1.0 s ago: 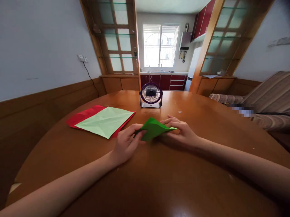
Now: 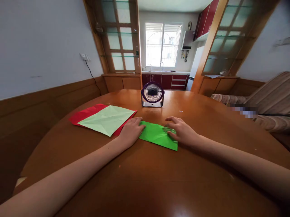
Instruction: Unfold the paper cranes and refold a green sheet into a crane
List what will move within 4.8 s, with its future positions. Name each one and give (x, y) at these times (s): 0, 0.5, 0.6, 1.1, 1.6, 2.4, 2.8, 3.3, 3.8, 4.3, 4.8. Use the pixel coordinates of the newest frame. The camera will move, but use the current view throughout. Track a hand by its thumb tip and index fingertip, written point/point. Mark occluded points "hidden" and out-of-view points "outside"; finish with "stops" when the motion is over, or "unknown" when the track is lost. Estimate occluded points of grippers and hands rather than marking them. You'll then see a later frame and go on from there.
bright green origami paper: (157, 134) (160, 131) (159, 131) (157, 133) (157, 133) (159, 135) (160, 135) (160, 137) (154, 119) (156, 124) (155, 127)
left hand: (143, 128)/(144, 127) (148, 134)/(148, 124) (149, 136)/(147, 123) (151, 140)/(148, 123) (152, 141)/(148, 123) (152, 141)/(149, 123) (148, 135)/(146, 121) (141, 126)/(145, 124) (136, 121)/(141, 116) (141, 129)/(144, 121) (139, 127)/(144, 126)
right hand: (169, 132)/(164, 128) (157, 150)/(147, 140) (159, 154)/(149, 140) (168, 162)/(157, 139) (165, 159)/(154, 146) (180, 135)/(177, 142) (169, 136)/(165, 125) (169, 133)/(165, 123) (174, 117)/(169, 115) (172, 132)/(168, 132) (173, 136)/(168, 135)

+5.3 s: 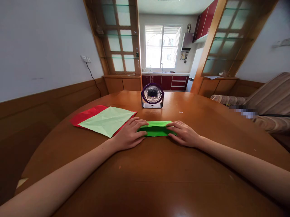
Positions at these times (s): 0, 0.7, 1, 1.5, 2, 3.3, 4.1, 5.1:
left hand: (144, 136)/(147, 135) (146, 134)/(148, 132) (149, 139)/(151, 129) (147, 136)/(147, 131) (145, 130)/(145, 131) (145, 135)/(150, 134) (140, 132)/(150, 132) (139, 132)/(146, 132)
right hand: (170, 136)/(165, 131) (168, 136)/(165, 125) (170, 133)/(166, 122) (172, 128)/(169, 116) (175, 127)/(171, 124) (173, 129)/(168, 127) (173, 133)/(164, 131) (170, 135)/(165, 131)

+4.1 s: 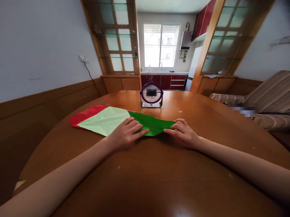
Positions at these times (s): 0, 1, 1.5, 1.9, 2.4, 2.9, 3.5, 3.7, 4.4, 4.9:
bright green origami paper: (153, 125) (154, 128) (153, 126) (152, 124) (152, 123) (154, 124) (153, 123) (153, 123) (150, 120) (149, 120)
left hand: (140, 132)/(150, 132) (138, 132)/(145, 132) (138, 129)/(145, 128) (133, 124)/(141, 124) (136, 126)/(142, 126) (145, 130)/(151, 126) (148, 129)/(148, 123) (147, 130)/(149, 126) (150, 134)/(154, 131) (151, 134)/(152, 133)
right hand: (173, 133)/(164, 130) (170, 134)/(165, 131) (172, 138)/(167, 138) (173, 137)/(167, 136) (172, 136)/(167, 136) (167, 139)/(161, 138) (159, 139)/(154, 139) (159, 139)/(155, 140) (156, 140)/(153, 130) (159, 138)/(155, 136)

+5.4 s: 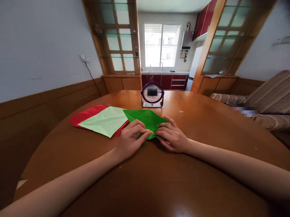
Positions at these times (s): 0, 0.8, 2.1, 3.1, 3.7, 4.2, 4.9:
bright green origami paper: (149, 121) (152, 121) (156, 124) (152, 128) (151, 127) (146, 123) (144, 122)
left hand: (150, 131)/(145, 138) (148, 133)/(148, 119) (150, 133)/(154, 132) (148, 131)/(148, 132) (148, 132)/(150, 132) (147, 132)/(149, 131) (142, 129)/(146, 130)
right hand: (160, 138)/(156, 136) (164, 130)/(161, 129) (160, 136)/(156, 133) (162, 130)/(159, 129) (161, 131)/(158, 131) (163, 129)/(161, 131) (165, 125)/(165, 127)

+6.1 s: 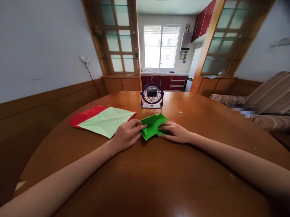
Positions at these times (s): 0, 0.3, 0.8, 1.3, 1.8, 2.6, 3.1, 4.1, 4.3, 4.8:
bright green origami paper: (153, 125) (152, 125) (152, 124) (153, 123) (153, 123) (150, 121) (153, 121) (157, 128) (158, 128) (158, 131)
left hand: (140, 131)/(147, 127) (140, 132)/(146, 130) (142, 133)/(143, 125) (142, 129)/(143, 131) (143, 127)/(143, 123) (141, 122)/(134, 114) (149, 128)/(146, 123) (148, 129)/(150, 132) (149, 130)/(153, 130) (155, 141)/(161, 132)
right hand: (161, 137)/(158, 132) (162, 140)/(158, 132) (163, 135)/(161, 134) (164, 130)/(164, 133) (164, 131)/(164, 131) (164, 136)/(159, 136) (160, 139)/(157, 139) (158, 147)/(151, 143) (159, 143)/(153, 141) (159, 137)/(157, 137)

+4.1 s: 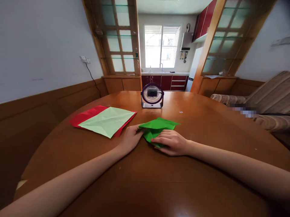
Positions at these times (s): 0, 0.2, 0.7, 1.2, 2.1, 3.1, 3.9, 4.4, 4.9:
bright green origami paper: (157, 128) (158, 128) (158, 131) (162, 130) (160, 130) (154, 129) (144, 124) (146, 124) (148, 122)
left hand: (148, 129)/(150, 132) (149, 130)/(153, 130) (155, 141)/(161, 132) (149, 135)/(153, 136) (151, 132)/(151, 131) (145, 126)/(145, 125) (146, 132)/(149, 133) (150, 135)/(152, 136) (142, 130)/(144, 131)
right hand: (158, 147)/(151, 143) (159, 143)/(153, 141) (159, 137)/(157, 137) (157, 136)/(152, 123) (162, 121)/(161, 120) (164, 120)/(163, 118) (161, 132)/(156, 132) (160, 135)/(157, 135) (165, 131)/(161, 131)

